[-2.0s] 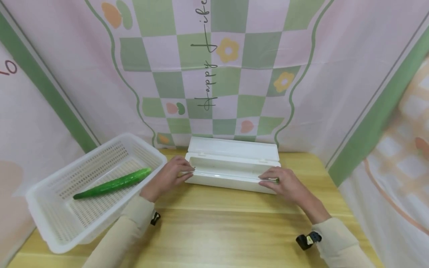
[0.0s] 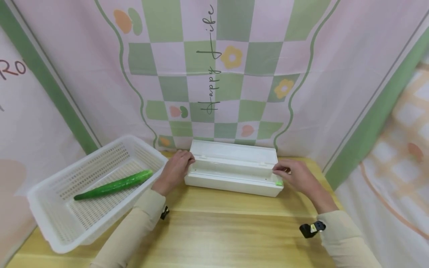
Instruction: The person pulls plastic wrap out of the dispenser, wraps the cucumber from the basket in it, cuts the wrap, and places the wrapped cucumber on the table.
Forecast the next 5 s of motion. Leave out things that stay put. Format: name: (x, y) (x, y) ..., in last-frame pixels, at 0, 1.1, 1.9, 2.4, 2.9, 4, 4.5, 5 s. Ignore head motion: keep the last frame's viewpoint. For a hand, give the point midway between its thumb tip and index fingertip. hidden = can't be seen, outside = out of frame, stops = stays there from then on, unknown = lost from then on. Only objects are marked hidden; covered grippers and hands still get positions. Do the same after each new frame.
clear plastic wrap sheet: (233, 168) (235, 164) (236, 159) (238, 155) (238, 154) (238, 174) (236, 199) (234, 216)
left hand: (203, 161) (199, 153) (198, 147) (197, 140) (195, 135) (185, 166) (180, 206) (181, 236)
right hand: (282, 172) (290, 163) (297, 156) (303, 148) (308, 146) (320, 187) (313, 224) (303, 254)

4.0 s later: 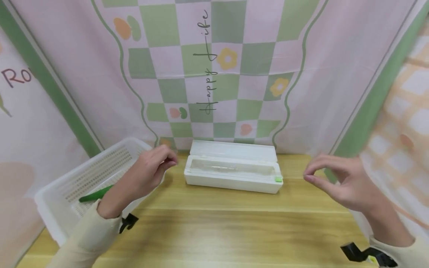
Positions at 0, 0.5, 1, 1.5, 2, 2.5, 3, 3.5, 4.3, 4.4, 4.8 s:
clear plastic wrap sheet: (236, 170) (234, 194) (233, 211) (230, 217) stops
left hand: (185, 164) (181, 202) (183, 232) (186, 242) (189, 245) (194, 243) (192, 242) (183, 245) (171, 198) (166, 191) (142, 179)
right hand: (315, 179) (310, 216) (302, 246) (295, 256) (290, 256) (285, 258) (285, 262) (291, 259) (293, 188) (292, 185) (288, 179)

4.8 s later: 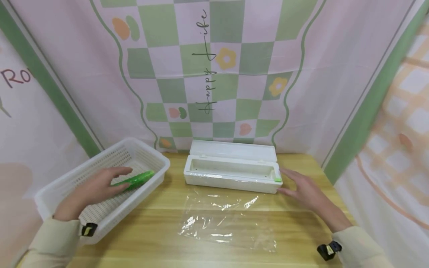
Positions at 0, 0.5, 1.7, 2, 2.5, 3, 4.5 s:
green cucumber: (122, 185) (122, 185) (117, 187) (117, 187) (114, 184) (111, 179) (151, 170)
left hand: (141, 178) (124, 181) (122, 190) (122, 191) (122, 188) (117, 182) (154, 174)

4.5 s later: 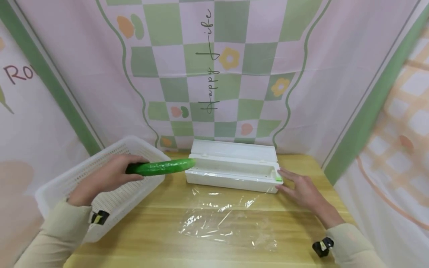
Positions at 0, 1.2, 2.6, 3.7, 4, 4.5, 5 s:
green cucumber: (154, 168) (222, 205) (232, 225) (230, 225) (230, 225) (230, 227) (228, 228)
left hand: (156, 172) (224, 205) (233, 223) (215, 216) (199, 214) (197, 229) (198, 233)
right hand: (286, 178) (286, 178) (287, 178) (278, 210) (277, 228) (275, 240) (275, 236)

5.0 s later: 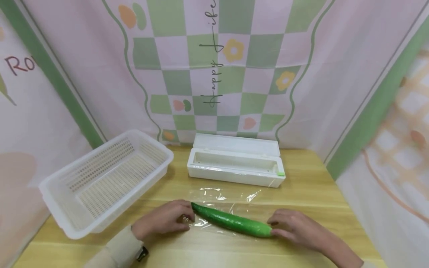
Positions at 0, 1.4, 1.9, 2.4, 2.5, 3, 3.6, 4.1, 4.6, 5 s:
clear plastic wrap sheet: (233, 207) (233, 204) (233, 202) (233, 201) (234, 201) (233, 200) stops
left hand: (201, 225) (204, 217) (203, 213) (204, 208) (204, 207) (206, 207) (207, 207) (209, 212) stops
right hand: (277, 229) (272, 234) (271, 229) (271, 226) (271, 226) (272, 223) (272, 222) (272, 220) (273, 217) (268, 222)

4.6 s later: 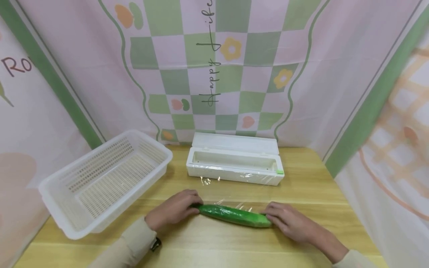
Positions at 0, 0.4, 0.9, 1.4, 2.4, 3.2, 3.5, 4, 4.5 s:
green cucumber: (232, 214) (232, 214) (232, 213) (231, 210) (234, 207) (235, 204) (235, 201) (235, 199) (234, 196)
clear plastic wrap sheet: (233, 196) (233, 196) (233, 194) (233, 193) (235, 192) (236, 189) (236, 188) stops
left hand: (210, 209) (211, 209) (211, 207) (208, 207) (238, 208) (238, 203) (237, 201) (227, 195) (225, 194)
right hand: (272, 215) (267, 220) (263, 220) (263, 216) (264, 210) (261, 208) (262, 207) (261, 203) (265, 197)

